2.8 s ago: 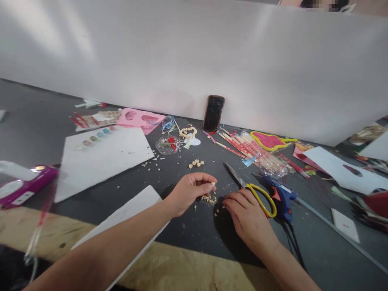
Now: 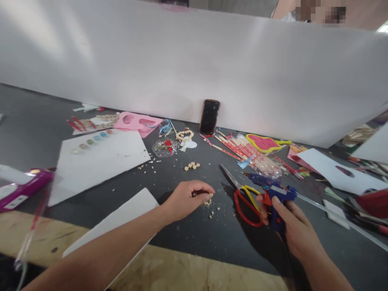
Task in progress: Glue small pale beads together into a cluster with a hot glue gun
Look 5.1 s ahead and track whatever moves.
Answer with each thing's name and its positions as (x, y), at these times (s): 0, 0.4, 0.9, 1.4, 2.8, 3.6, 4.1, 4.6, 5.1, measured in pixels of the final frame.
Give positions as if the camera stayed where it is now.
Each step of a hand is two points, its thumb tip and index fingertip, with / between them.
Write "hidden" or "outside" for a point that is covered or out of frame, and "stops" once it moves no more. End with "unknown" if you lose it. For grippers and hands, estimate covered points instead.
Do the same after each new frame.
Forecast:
blue hot glue gun: (275, 196) (274, 197) (265, 201) (265, 199) (267, 199) (266, 199) (264, 200) stops
left hand: (209, 195)/(214, 194) (206, 191)/(211, 189) (206, 194)/(211, 193) (205, 221)/(212, 225) (202, 196)/(209, 198) (210, 212)/(211, 218) (209, 195)/(211, 198) (204, 185)/(208, 186) (205, 191)/(208, 191)
right hand: (270, 196)/(260, 196) (269, 197)/(260, 197) (263, 203)/(253, 208) (261, 200)/(252, 203) (262, 200)/(253, 203) (262, 200)/(252, 204) (260, 202)/(251, 207) stops

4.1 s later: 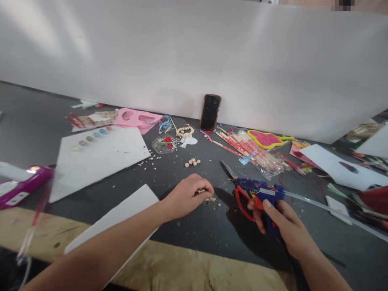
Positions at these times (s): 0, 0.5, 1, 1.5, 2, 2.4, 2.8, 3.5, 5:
left hand: (209, 192)/(212, 195) (204, 182)/(209, 182) (205, 188)/(209, 188) (209, 189)/(209, 194) (207, 188)/(208, 191) (209, 215)/(208, 222) (201, 187)/(205, 193) (204, 182)/(206, 185) (214, 186)/(213, 183)
right hand: (262, 199)/(252, 203) (263, 199)/(253, 202) (260, 200)/(252, 203) (259, 200)/(251, 203) (259, 200)/(251, 203) (260, 199)/(251, 203) (260, 200)/(251, 202) (260, 202)/(251, 205) (266, 208)/(254, 211)

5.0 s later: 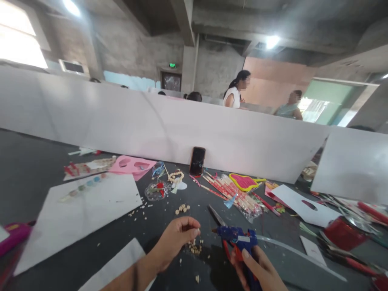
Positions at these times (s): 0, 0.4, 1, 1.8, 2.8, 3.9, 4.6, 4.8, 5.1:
left hand: (201, 230)/(200, 228) (203, 233)/(201, 232) (202, 234)/(200, 233) (203, 236)/(201, 234) stops
right hand: (242, 247)/(236, 254) (241, 249)/(233, 254) (242, 251)/(234, 257) (237, 254)/(231, 259) (235, 253)/(232, 263) stops

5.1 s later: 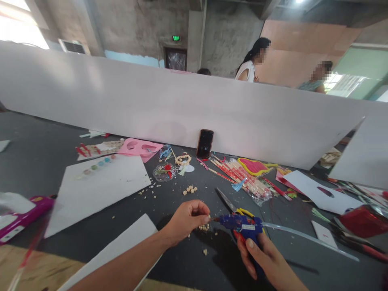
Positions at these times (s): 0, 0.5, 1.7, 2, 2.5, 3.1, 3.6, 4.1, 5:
blue hot glue gun: (245, 229) (249, 227) (283, 233) (291, 235) stops
small pale bead cluster: (205, 252) (205, 252) (205, 252) (205, 252) (205, 250) (216, 227) (214, 229) stops
small pale bead: (209, 217) (209, 216) (205, 211) (204, 211) (206, 215) (211, 225) (212, 229) stops
left hand: (211, 219)/(208, 215) (211, 217)/(209, 216) (206, 212)/(205, 210) (206, 212)/(205, 210) (208, 215)/(207, 213) (214, 226)/(212, 223) (214, 230)/(212, 226) stops
right hand: (245, 237)/(241, 244) (253, 230)/(242, 240) unknown

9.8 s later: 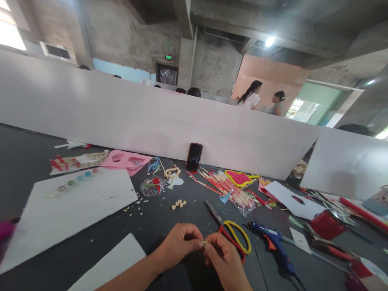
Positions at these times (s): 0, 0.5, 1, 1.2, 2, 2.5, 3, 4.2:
blue hot glue gun: (273, 241) (273, 241) (273, 241) (273, 241) (273, 241) (273, 241) (273, 241) (277, 233)
small pale bead cluster: (205, 242) (205, 242) (204, 239) (204, 240) (206, 238) (202, 263) (203, 268) (203, 268)
left hand: (206, 243)/(203, 245) (206, 243)/(203, 244) (205, 241)/(202, 243) (204, 240)/(202, 242) (201, 231)/(201, 235) (191, 218)/(192, 216) (192, 223)/(194, 221) (184, 229)/(195, 232)
right hand: (205, 241)/(205, 250) (205, 242)/(205, 250) (205, 242)/(203, 242) (206, 241)/(204, 246) (208, 238)/(207, 243) (207, 264)/(203, 270) (256, 256)/(250, 252) (273, 237)/(268, 230)

